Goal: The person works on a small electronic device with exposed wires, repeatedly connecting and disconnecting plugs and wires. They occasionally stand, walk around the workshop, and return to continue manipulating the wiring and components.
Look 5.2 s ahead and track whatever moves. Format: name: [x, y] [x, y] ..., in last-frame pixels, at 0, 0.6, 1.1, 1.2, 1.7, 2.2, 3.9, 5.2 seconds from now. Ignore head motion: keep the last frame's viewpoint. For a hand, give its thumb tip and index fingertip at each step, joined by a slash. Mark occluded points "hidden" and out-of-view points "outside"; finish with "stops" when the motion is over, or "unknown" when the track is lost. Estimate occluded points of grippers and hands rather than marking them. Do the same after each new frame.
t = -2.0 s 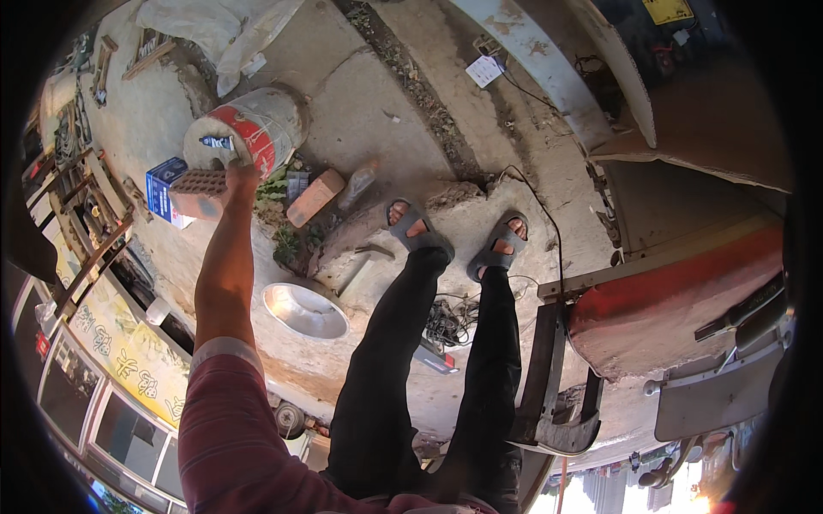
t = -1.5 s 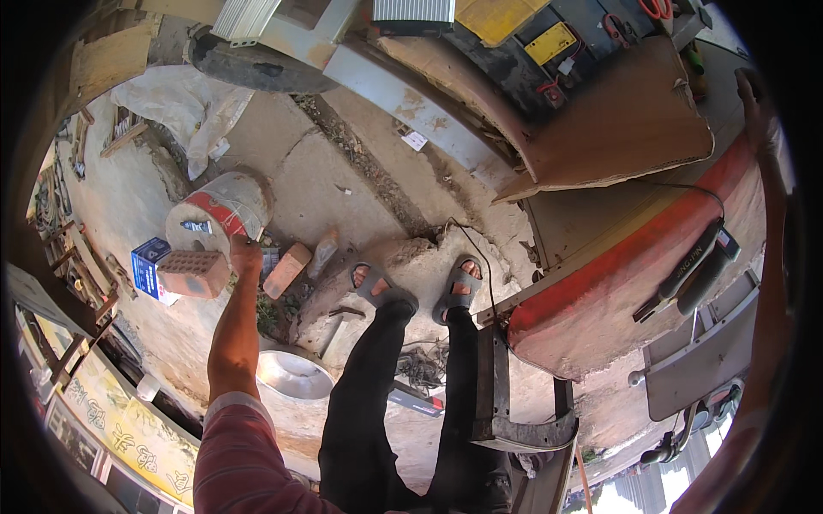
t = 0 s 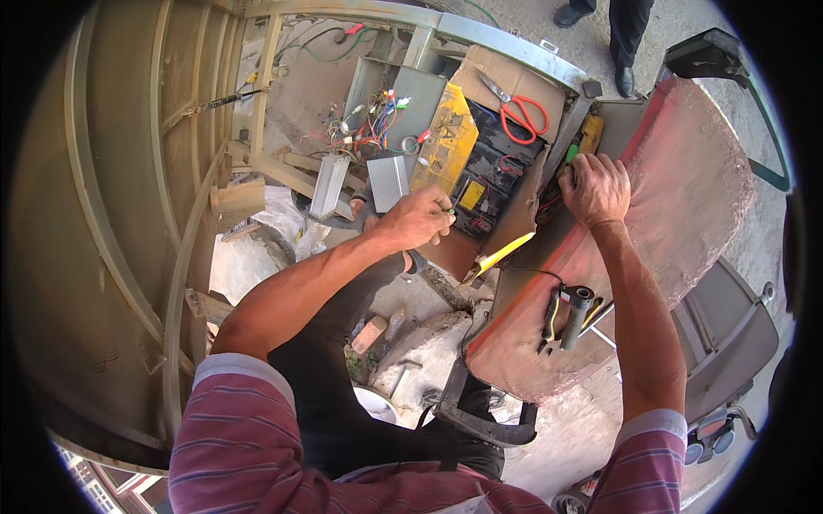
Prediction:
small green-handled pick tool: [446, 212] hidden hidden hidden [431, 115] [365, 100] hidden [412, 158]
left hand: [451, 219]/[447, 211] [410, 63]/[402, 58] [418, 135]/[423, 125] [420, 130]/[426, 120] [431, 122]/[438, 115] [367, 106]/[376, 93] unknown

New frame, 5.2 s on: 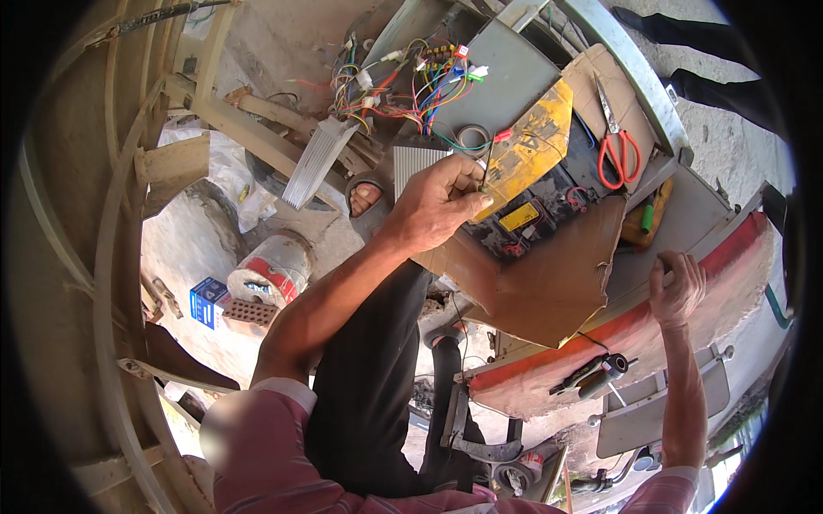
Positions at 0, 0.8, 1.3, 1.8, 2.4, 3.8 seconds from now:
small green-handled pick tool: [486, 170] [474, 131] [442, 29] [444, 42] [447, 57] [460, 70]
white plastic wire connector: [364, 80] [364, 80] [364, 80] [424, 68] [428, 60] [442, 67]
left hand: [485, 202]/[485, 185] [454, 167]/[448, 144] [437, 101]/[436, 93] [422, 65]/[424, 49] [427, 63]/[438, 55] [430, 56]/[430, 62]
right hand: [660, 260]/[663, 254] [456, 143]/[451, 152] [440, 46]/[429, 51] [457, 72]/[445, 72] [440, 66]/[439, 73] [453, 77]/[450, 76]

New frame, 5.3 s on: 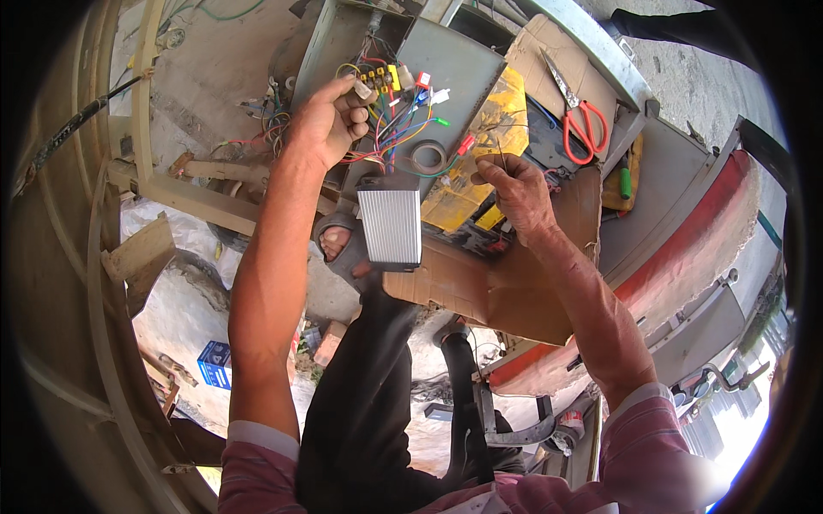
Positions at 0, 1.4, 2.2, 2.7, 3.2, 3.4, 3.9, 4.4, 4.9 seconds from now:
small green-handled pick tool: [500, 154] [417, 78] [400, 96] [432, 106] [505, 125] [536, 139] [558, 149] hidden hidden
white plastic wire connector: [363, 90] [371, 74] [377, 75] [375, 100] [366, 110] stops
left hand: [349, 76]/[356, 86] [359, 67]/[374, 74] [362, 69]/[377, 74] [367, 84]/[369, 87] [363, 95]/[363, 98] [362, 95]/[362, 99] [351, 97]/[353, 96] stops
right hand: [482, 162]/[478, 168] [421, 90]/[412, 101] [409, 101]/[398, 110] [437, 111]/[423, 121] [513, 141]/[493, 140] [532, 155]/[519, 145] [553, 159]/[535, 155] [549, 170]/[544, 165] [556, 172]/[551, 163]

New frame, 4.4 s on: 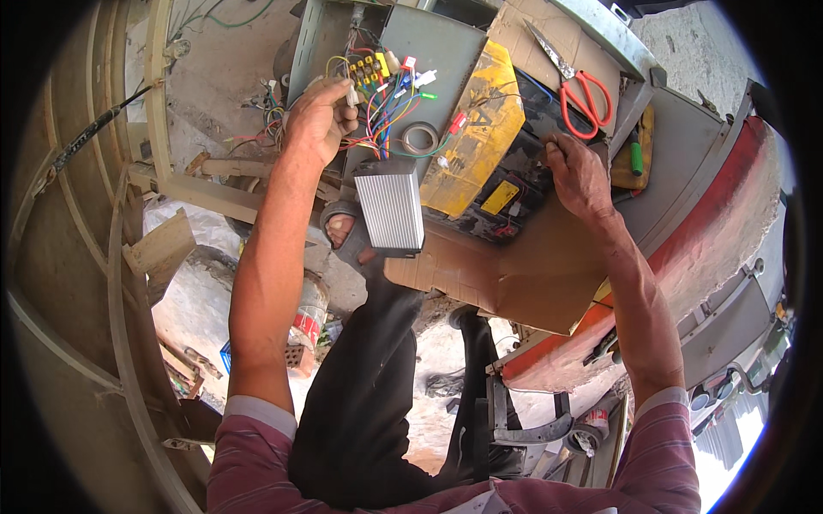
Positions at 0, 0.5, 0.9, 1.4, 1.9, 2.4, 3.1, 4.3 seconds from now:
red wire connector: [458, 122] [458, 122] [458, 122] [458, 122] [458, 122] [458, 122] [467, 126] [385, 84]
right hand: [552, 147]/[548, 143] [559, 149]/[554, 140] [563, 150]/[558, 145] [558, 150]/[557, 145] [553, 157]/[559, 140] [545, 154]/[551, 144] [459, 133]/[472, 143] [400, 89]/[379, 100]

